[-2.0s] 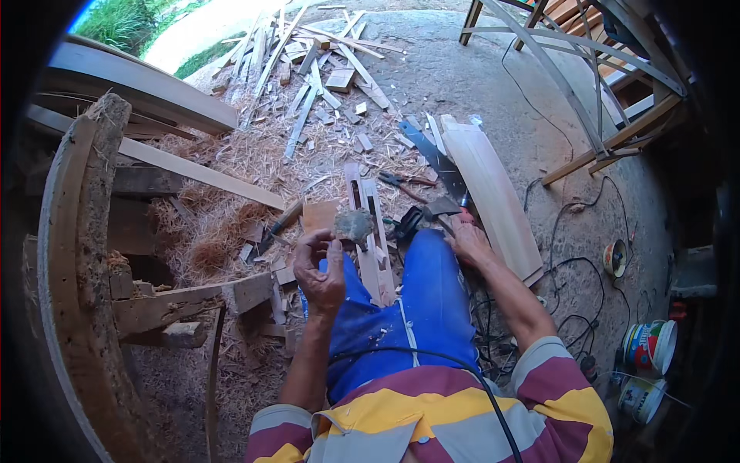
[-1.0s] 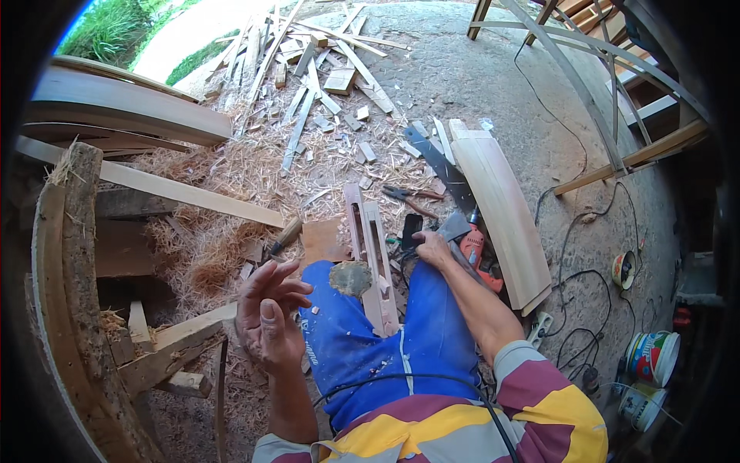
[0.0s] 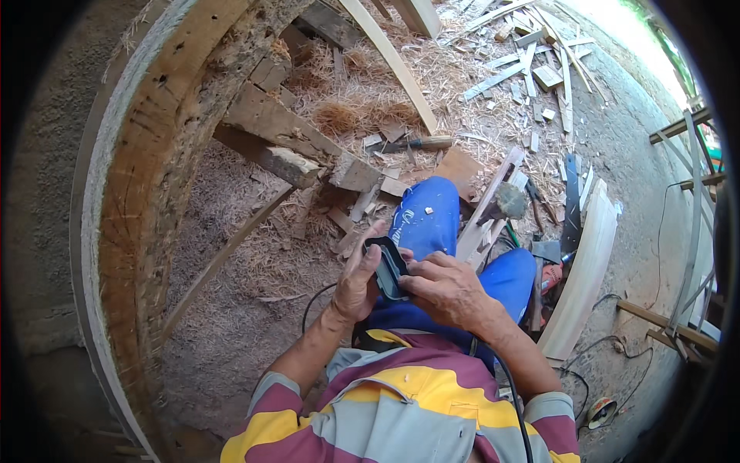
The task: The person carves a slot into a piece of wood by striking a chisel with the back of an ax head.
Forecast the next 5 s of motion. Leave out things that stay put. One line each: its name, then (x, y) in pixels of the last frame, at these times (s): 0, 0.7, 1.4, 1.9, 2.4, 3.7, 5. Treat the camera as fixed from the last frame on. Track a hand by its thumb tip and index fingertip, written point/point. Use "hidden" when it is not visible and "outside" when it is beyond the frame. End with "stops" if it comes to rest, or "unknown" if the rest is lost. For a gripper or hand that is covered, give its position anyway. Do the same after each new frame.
small black case: (387, 267) (361, 318) hidden hidden hidden hidden hidden
chisel with frayed, mushroomed handle: (506, 203) (506, 203) (506, 203) (506, 203) (506, 203) (497, 205) (484, 184)
left hand: (373, 243)/(384, 226) (359, 335)/(368, 308) (355, 329)/(373, 303) (371, 307)/(375, 297) (364, 293)/(368, 279) (516, 227)/(510, 204) (508, 200)/(495, 183)
right hand: (415, 300)/(401, 281) (377, 314)/(376, 301) (399, 318)/(396, 294) (419, 300)/(417, 280) (417, 295)/(415, 285) (530, 281)/(541, 281) (528, 266)/(531, 268)

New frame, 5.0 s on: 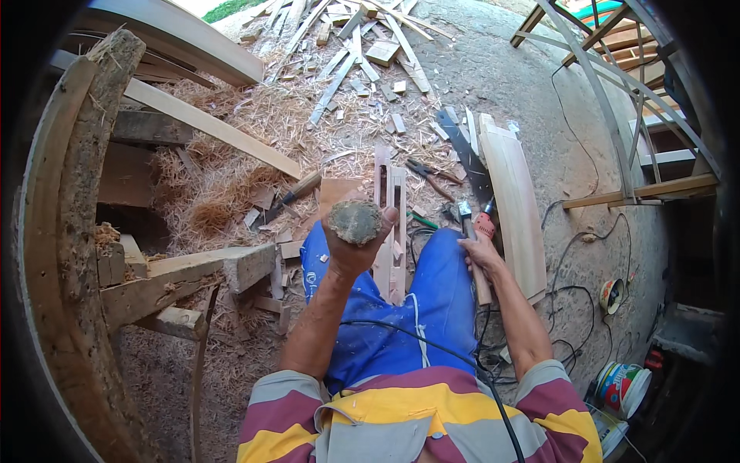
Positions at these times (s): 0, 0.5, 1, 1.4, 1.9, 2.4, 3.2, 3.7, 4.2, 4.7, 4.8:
ax with wooden handle: (471, 237) (481, 245) (471, 243) (403, 217) (438, 210) (641, 245) (425, 226) (474, 257) (471, 257) stops
chisel with frayed, mushroomed handle: (355, 223) (360, 212) (347, 210) (364, 212) (383, 216) (402, 219) (384, 205) (350, 221) (374, 199) stops
left hand: (391, 218)/(369, 211) (392, 211)/(365, 197) (380, 204)/(371, 197) (371, 206)/(358, 189) (406, 218)/(400, 199) (424, 222)/(412, 221) (416, 213)/(412, 207) (426, 182)/(400, 172) (409, 197)/(396, 207) (400, 197)/(391, 208) (400, 197)/(393, 208)
right hand: (458, 242)/(462, 240) (468, 261)/(470, 244) (455, 268)/(460, 246) (440, 265)/(425, 211) (447, 276)/(445, 222) (485, 264)/(509, 238) (435, 271)/(441, 241) (456, 286)/(463, 261) (452, 284)/(459, 260) (447, 287)/(455, 262) (447, 287)/(455, 261)

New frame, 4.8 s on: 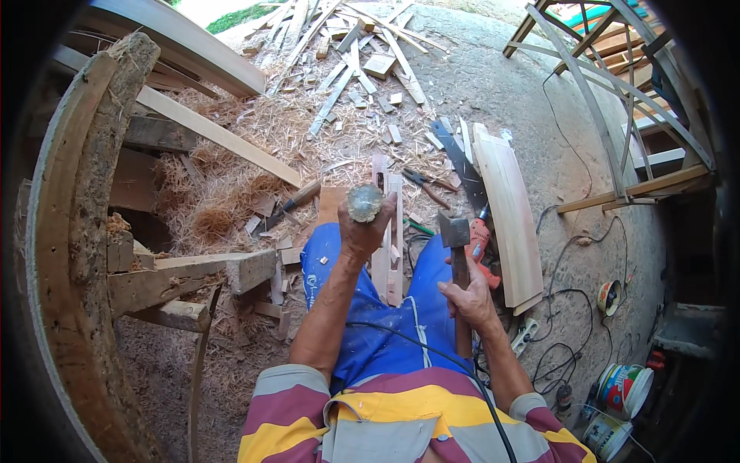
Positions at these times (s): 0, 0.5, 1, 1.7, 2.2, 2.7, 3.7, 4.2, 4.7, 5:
ax with wooden handle: (458, 256) (450, 251) (428, 215) (420, 227) (429, 228) (471, 233) (438, 240) (388, 222) (416, 228) (453, 244)
chisel with frayed, mushroomed handle: (364, 204) (361, 205) (369, 215) (377, 235) (382, 247) (302, 153) (334, 207) (348, 245) (361, 279) (310, 116)
left hand: (393, 200)/(387, 211) (392, 200)/(384, 210) (398, 206)/(391, 201) (421, 225)/(418, 211) (413, 233)/(406, 225) (356, 129)/(354, 152) (393, 207)/(381, 216) (396, 219)/(394, 204) (404, 247)/(392, 252) (383, 124)/(368, 134)
right hand: (440, 286)/(448, 261) (434, 283)/(440, 253) (442, 256)/(445, 199) (457, 256)/(444, 227) (445, 263)/(446, 233) (452, 274)/(459, 243) (431, 284)/(434, 250) (441, 252)/(419, 217) (438, 261)/(436, 226) (455, 273)/(465, 253)

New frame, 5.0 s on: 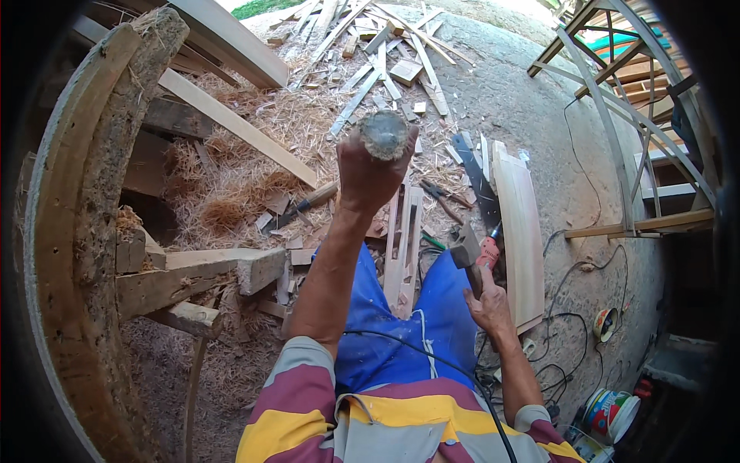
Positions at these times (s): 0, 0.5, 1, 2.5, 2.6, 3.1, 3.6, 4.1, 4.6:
ax with wooden handle: (471, 264) (458, 275) (458, 272) (452, 229) (452, 229) (452, 229) (445, 237) (463, 240) (417, 234)
chisel with frayed, mushroomed handle: (383, 137) (337, 180) (316, 222) stops
chisel with smooth wooden handle: (303, 205) (303, 205) (310, 195) (297, 167) (304, 163) (352, 158) (378, 216) (373, 235) (379, 247)
left hand: (419, 138)/(402, 146) (342, 189)/(331, 186) (314, 207)/(309, 194) (338, 188)/(314, 179) (342, 187)/(319, 177) (365, 194)/(344, 179) (409, 222)/(398, 213) (412, 212)/(404, 214) (425, 222)/(418, 212)
right hand: (466, 291)/(478, 271) (453, 297)/(467, 283) (454, 296)/(468, 288) (400, 253)/(402, 251) (414, 231)/(417, 230) (406, 206)/(413, 201) (442, 259)/(447, 246) (454, 258)/(458, 237) (464, 253)/(450, 225)

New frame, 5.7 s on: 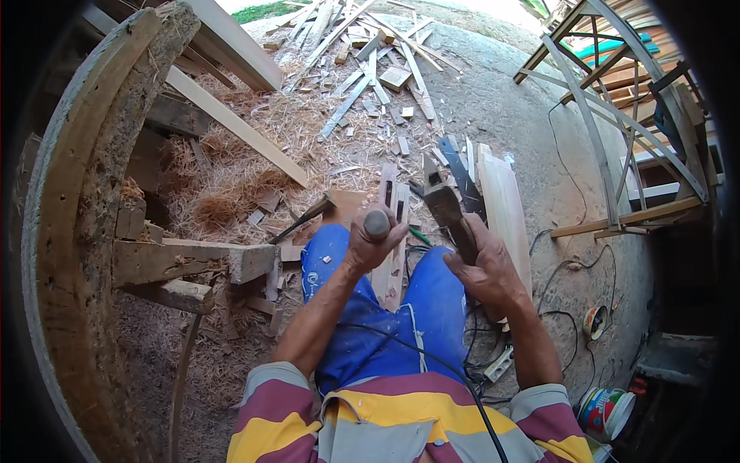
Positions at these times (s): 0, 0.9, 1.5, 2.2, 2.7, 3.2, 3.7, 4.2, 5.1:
ax with wooden handle: (449, 211) (395, 191) (428, 212) (437, 184) (443, 199) (429, 188) (430, 217) (490, 249) (467, 261)
chisel with smooth wooden handle: (376, 226) (383, 244) (388, 257) (383, 209) (377, 190) (377, 201) (376, 211) (416, 172) (410, 206)
left hand: (398, 212)/(388, 215) (389, 205)/(386, 199) (411, 246)/(401, 247) (412, 211)/(407, 204) (403, 198)/(402, 186) (403, 222)/(401, 212) (408, 212)/(402, 199) (434, 186)/(421, 164) (426, 215)/(420, 204)
right hand: (446, 255)/(452, 219) (435, 234)/(422, 202) (447, 247)/(445, 220) (444, 239)/(443, 198) (453, 243)/(453, 211) (447, 243)/(439, 206) (445, 256)/(441, 226) (446, 276)/(457, 249) (437, 281)/(451, 243)

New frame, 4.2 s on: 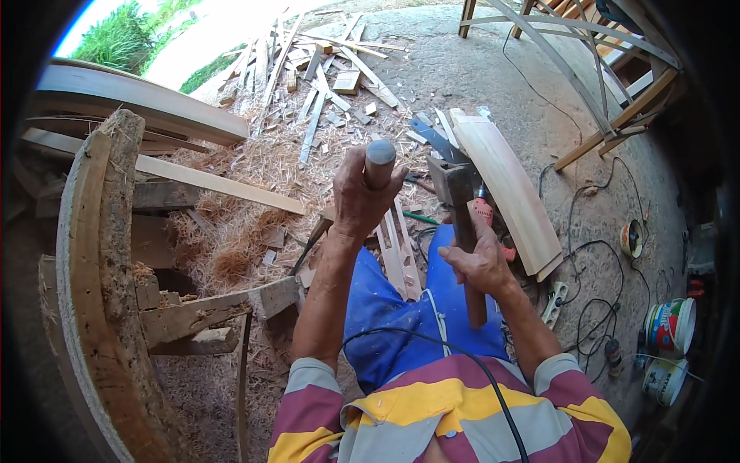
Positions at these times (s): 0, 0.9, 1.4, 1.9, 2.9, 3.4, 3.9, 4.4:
ax with wooden handle: (459, 211) (441, 225) (411, 210) (418, 210) (449, 193) (425, 218) (448, 201) (547, 144)
chisel with smooth wooden handle: (379, 164) (393, 197) hidden hidden (387, 189) (407, 263) (394, 170) (389, 214)
left hand: (401, 170)/(380, 155) (411, 200)/(402, 191) (408, 203)/(401, 202) (403, 214)/(399, 202) (405, 196)/(397, 195) (418, 236)/(408, 237) (409, 172)/(400, 171) (407, 211)/(399, 210)
right hand: (444, 250)/(447, 221) (437, 258)/(437, 217) (446, 239)/(438, 212) (444, 240)/(435, 212) (453, 244)/(455, 206) (447, 253)/(443, 224) (448, 249)/(451, 214) (468, 221)/(471, 173)

